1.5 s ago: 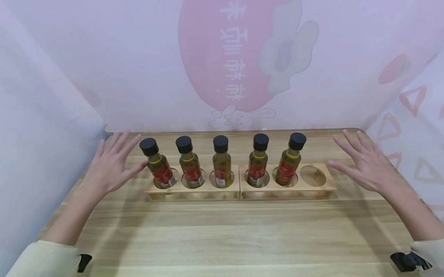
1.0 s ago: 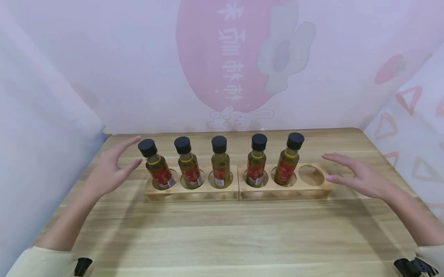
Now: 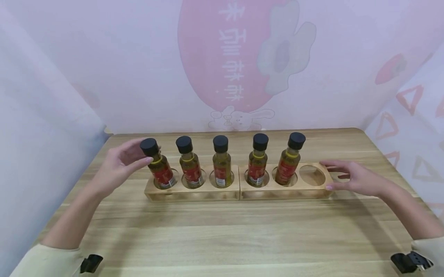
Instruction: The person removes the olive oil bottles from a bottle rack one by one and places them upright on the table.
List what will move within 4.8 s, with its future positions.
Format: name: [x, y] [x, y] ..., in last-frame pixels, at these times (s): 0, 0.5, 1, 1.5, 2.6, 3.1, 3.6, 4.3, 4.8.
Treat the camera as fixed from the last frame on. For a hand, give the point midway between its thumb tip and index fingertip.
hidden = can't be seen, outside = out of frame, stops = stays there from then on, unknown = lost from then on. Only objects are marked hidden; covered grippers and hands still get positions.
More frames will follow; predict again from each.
olive oil bottle with black cap: [159, 165] [160, 165] [161, 165] [163, 164] [155, 157] [152, 147] [153, 138] stops
left hand: [147, 151] [149, 146] [151, 144] [153, 143] [141, 126] [136, 116] [134, 109] [137, 109] [139, 113]

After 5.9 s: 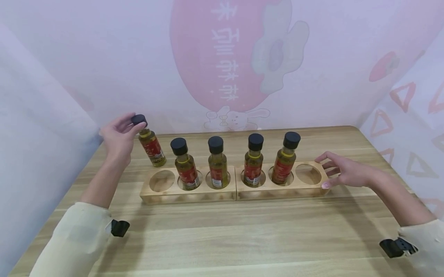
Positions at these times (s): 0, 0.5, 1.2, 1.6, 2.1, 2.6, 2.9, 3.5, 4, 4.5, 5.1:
left hand: [132, 118] [131, 120] [126, 121] [148, 132] [168, 142] [178, 146] [181, 146] [180, 145] [180, 144] [178, 142] [173, 132]

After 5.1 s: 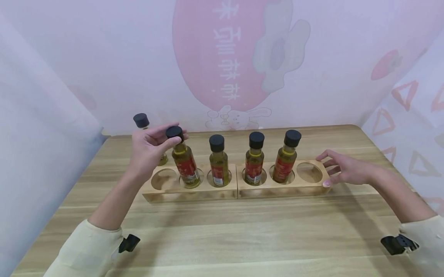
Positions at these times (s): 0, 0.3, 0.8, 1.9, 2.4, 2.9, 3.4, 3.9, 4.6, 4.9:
olive oil bottle with black cap: [183, 158] [181, 152] [178, 139] stops
left hand: [175, 131] [171, 124] [166, 111] [168, 111] [168, 114] [169, 115] [172, 115] [172, 116] [165, 116] [167, 116]

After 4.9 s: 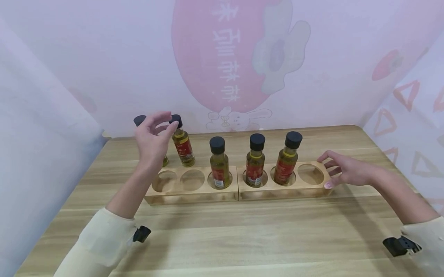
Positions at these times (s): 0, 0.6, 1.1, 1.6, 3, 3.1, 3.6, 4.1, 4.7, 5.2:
olive oil bottle with black cap: [219, 164] [219, 164] [219, 164] [220, 164] [220, 163] [220, 163] [220, 160] [217, 154] [215, 142] [214, 134]
left hand: [168, 118] [194, 134] [207, 143] [213, 146] [212, 144] [213, 144] [212, 138] [207, 127] [204, 115] [202, 109]

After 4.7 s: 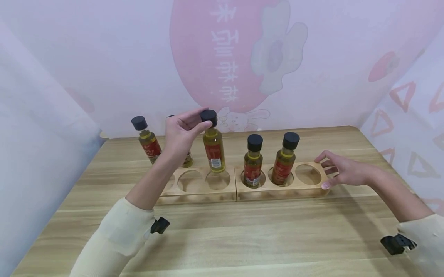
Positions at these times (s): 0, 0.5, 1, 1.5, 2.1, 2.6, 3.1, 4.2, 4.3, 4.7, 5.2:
left hand: [202, 116] [200, 110] [201, 111] [201, 114] [203, 116] [205, 115] [204, 117] [203, 120] [206, 123] [223, 134] [239, 143]

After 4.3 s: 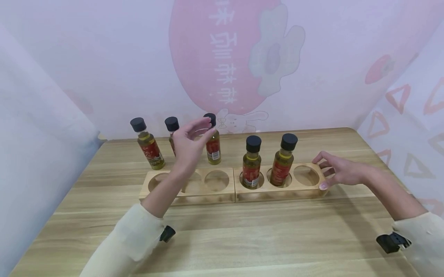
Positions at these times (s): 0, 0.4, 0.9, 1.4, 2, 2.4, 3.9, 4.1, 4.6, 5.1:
olive oil bottle with black cap: [252, 163] [252, 163] [252, 163] [251, 163] [252, 163] [253, 163] [250, 159] [249, 157] [248, 153] [248, 145]
left hand: [205, 125] [222, 135] [238, 144] [246, 145] [247, 144] [249, 145] [245, 140] [243, 138] [242, 130] [241, 120]

